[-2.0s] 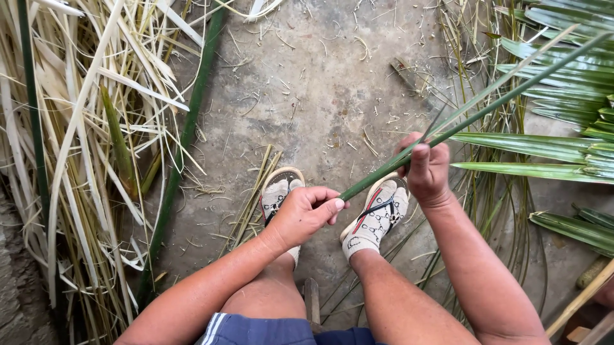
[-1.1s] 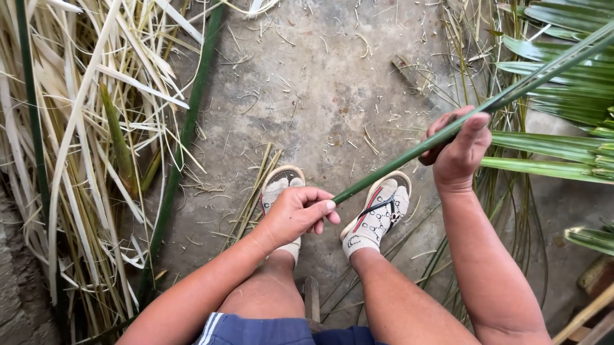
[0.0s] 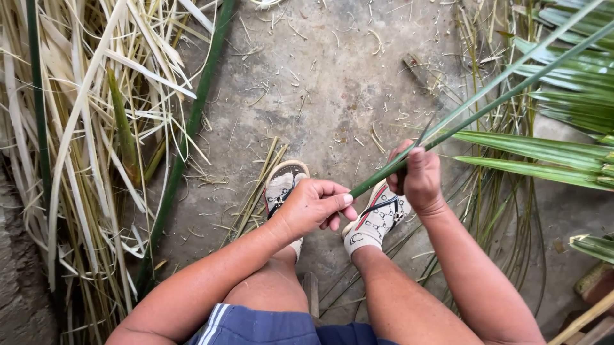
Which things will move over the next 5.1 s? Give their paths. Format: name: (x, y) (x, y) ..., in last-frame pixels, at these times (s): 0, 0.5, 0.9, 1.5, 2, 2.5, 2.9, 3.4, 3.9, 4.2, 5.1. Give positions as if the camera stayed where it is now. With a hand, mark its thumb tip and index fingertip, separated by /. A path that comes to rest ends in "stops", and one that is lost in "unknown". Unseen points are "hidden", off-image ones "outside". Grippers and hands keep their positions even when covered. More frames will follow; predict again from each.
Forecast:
long green palm stalk with pale core: (475, 117) (473, 115) (488, 117) (498, 115) (496, 114) (498, 115) (501, 109) (507, 128) (504, 125) (507, 127) (513, 113)
knife with wooden handle: (411, 156) (458, 133) (460, 135) (461, 137) (454, 138) (444, 150) (420, 162) (399, 179) (472, 141) (462, 150) (413, 173)
left hand: (347, 199)/(354, 197) (328, 205)/(335, 208) (337, 207)/(343, 213) (335, 207)/(341, 211) (338, 206)/(344, 211) (343, 205)/(350, 209) (352, 200)/(359, 207) (367, 198)/(371, 205) (345, 203)/(347, 223) (351, 203)/(351, 221) (367, 197)/(367, 217)
right hand: (421, 147)/(395, 168) (496, 114)/(450, 132) (463, 133)/(445, 136) (426, 140)/(442, 142) (448, 137)/(436, 142) (417, 156)/(427, 148) (399, 167)/(407, 160) (396, 181)/(385, 191) (488, 137)/(462, 139) (505, 137)/(458, 143) (395, 178)/(394, 187)

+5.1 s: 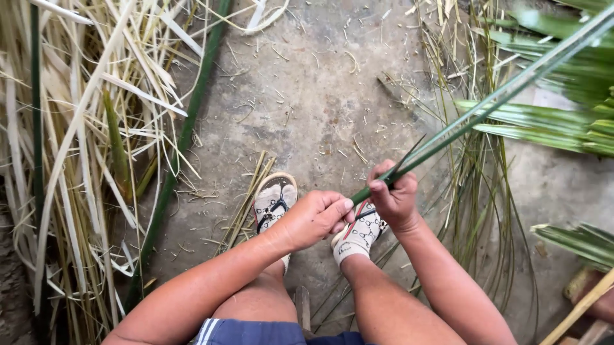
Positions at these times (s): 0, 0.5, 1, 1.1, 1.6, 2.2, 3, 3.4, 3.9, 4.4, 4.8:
long green palm stalk with pale core: (478, 114) (474, 134) (477, 127) (474, 119) (480, 111) (487, 101) (490, 124) (491, 134) (488, 133) (489, 135) (494, 146)
knife with wooden handle: (391, 174) (481, 133) (450, 146) (447, 141) (426, 148) (399, 163) (474, 147) (468, 152) (460, 155) (482, 144) (472, 161)
left hand: (349, 200)/(351, 220) (327, 213)/(331, 224) (329, 214)/(331, 231) (333, 211)/(334, 227) (338, 208)/(337, 224) (345, 204)/(346, 220) (334, 220)/(330, 235) (340, 215)/(336, 235) (343, 215)/(338, 233) (346, 214)/(340, 232) (351, 217)/(342, 231)
right hand: (374, 180)/(375, 190) (528, 115)/(492, 119) (487, 124)/(445, 142) (442, 133)/(427, 143) (403, 149)/(406, 158) (371, 177)/(377, 177) (522, 110)/(480, 126) (498, 126)/(464, 139) (467, 139)/(451, 144) (464, 147)/(463, 141) (504, 153)/(477, 141)

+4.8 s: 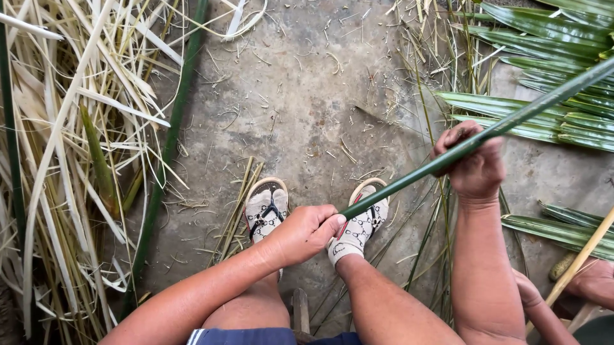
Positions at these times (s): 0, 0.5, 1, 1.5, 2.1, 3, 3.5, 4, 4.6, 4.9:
long green palm stalk with pale core: (475, 142) (469, 122) (465, 103) (465, 112) (477, 133) (474, 133) (460, 128) (463, 114) (464, 124) (463, 124)
knife with wooden handle: (456, 158) (462, 126) (423, 137) (395, 170) (405, 179) (475, 136) (432, 148) (421, 142) (397, 167) (379, 177)
left hand: (338, 221)/(331, 235) (336, 214)/(332, 231) (330, 205)/(328, 225) (335, 206)/(334, 225) (354, 211)/(350, 225) (322, 217)/(320, 239) (319, 215)/(317, 236) (319, 211)/(319, 234) (322, 210)/(321, 232) (328, 207)/(328, 228)
right hand: (486, 149)/(459, 138) (459, 132)/(448, 136) (421, 143)/(410, 154) (400, 162)/(387, 172) (393, 190)/(387, 188) (486, 130)/(457, 138) (440, 140)/(424, 157) (408, 150)/(413, 160) (393, 164)/(389, 184) (376, 179)/(372, 194)

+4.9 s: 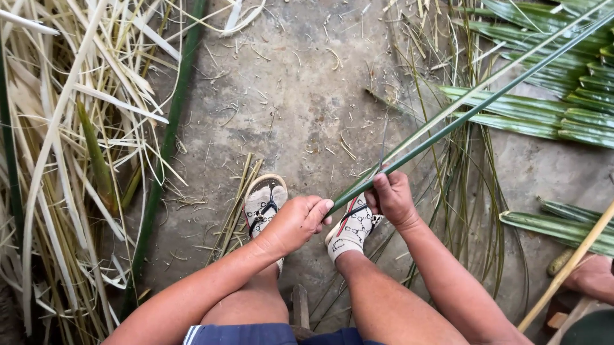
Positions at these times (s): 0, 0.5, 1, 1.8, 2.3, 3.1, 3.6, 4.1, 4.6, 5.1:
long green palm stalk with pale core: (464, 118) (464, 122) (439, 146) (447, 127) (446, 122) (444, 123) (455, 112) (455, 101) (436, 95) (395, 89)
knife with wooden handle: (380, 172) (371, 191) (440, 146) (385, 158) (365, 170) (342, 185) (338, 190) (326, 186) (323, 192) (330, 190)
left hand: (329, 202)/(328, 224) (334, 200)/(334, 219) (294, 221)/(290, 219) (283, 208)/(282, 230) (287, 204)/(284, 224) (295, 203)/(294, 221) (325, 195)/(316, 192) (326, 191)/(321, 186) (329, 184)/(325, 178) (332, 168)/(336, 167)
right hand: (376, 174)/(372, 190) (377, 179)/(368, 199) (434, 151)/(424, 155) (372, 182)/(384, 178) (356, 198)/(368, 190) (339, 208)/(350, 197) (335, 210)/(340, 203) (325, 207)/(338, 199) (321, 208)/(331, 200) (324, 203)/(332, 196)

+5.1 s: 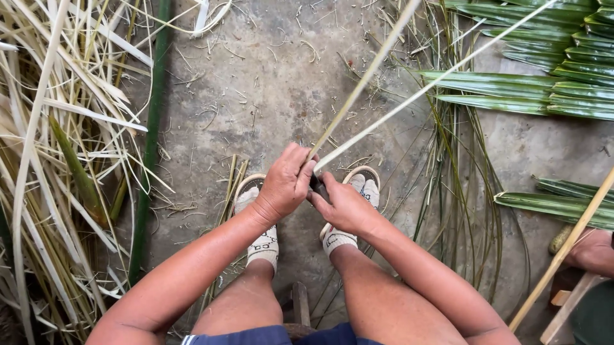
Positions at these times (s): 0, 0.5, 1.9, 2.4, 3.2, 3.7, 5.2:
long green palm stalk with pale core: (369, 75) (436, 84) (426, 87) (464, 120) (387, 92) (386, 94) (376, 92)
knife with wooden handle: (317, 184) (287, 163) (419, 145) (461, 153) (380, 196) (358, 214) (360, 171)
thin pale palm strip: (432, 84) (441, 86) (395, 93) stops
left hand: (313, 162)/(317, 161) (327, 165)/(331, 159) (347, 194)/(363, 209) (347, 213)/(361, 194) (333, 202)/(342, 209) (324, 203)/(331, 217) (279, 208)/(292, 207)
right hand: (310, 198)/(321, 190) (305, 211)/(315, 215) (393, 150)/(401, 135) (434, 144)/(445, 132) (380, 188)/(378, 180) (348, 197)/(334, 185) (348, 152)/(344, 144)

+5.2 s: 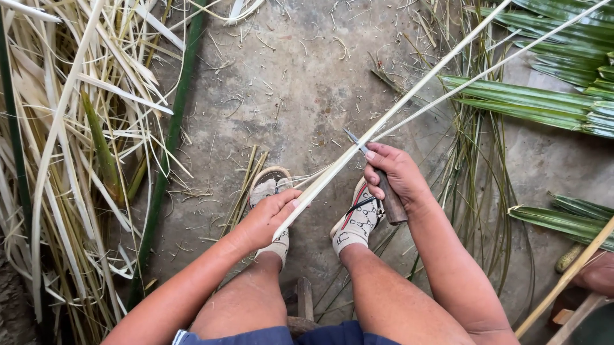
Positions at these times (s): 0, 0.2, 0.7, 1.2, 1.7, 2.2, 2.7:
long green palm stalk with pale core: (408, 98) (407, 105) (415, 108) (405, 98) (387, 99) (386, 101) (393, 104)
knife with wooden handle: (379, 174) (398, 160) (433, 134) (349, 201) (351, 187) (348, 195) (372, 185)
left hand: (296, 202)/(308, 203) (286, 212)/(301, 216) (240, 240)/(252, 241) (313, 188)/(321, 192) (289, 202)/(299, 210) (293, 204)/(300, 214) (285, 214)/(290, 224)
right hand: (370, 154)/(366, 145) (391, 136)/(389, 128) (430, 113)/(432, 108) (340, 181)/(336, 171) (341, 168)/(336, 163) (331, 182)/(327, 179) (362, 153)/(360, 158)

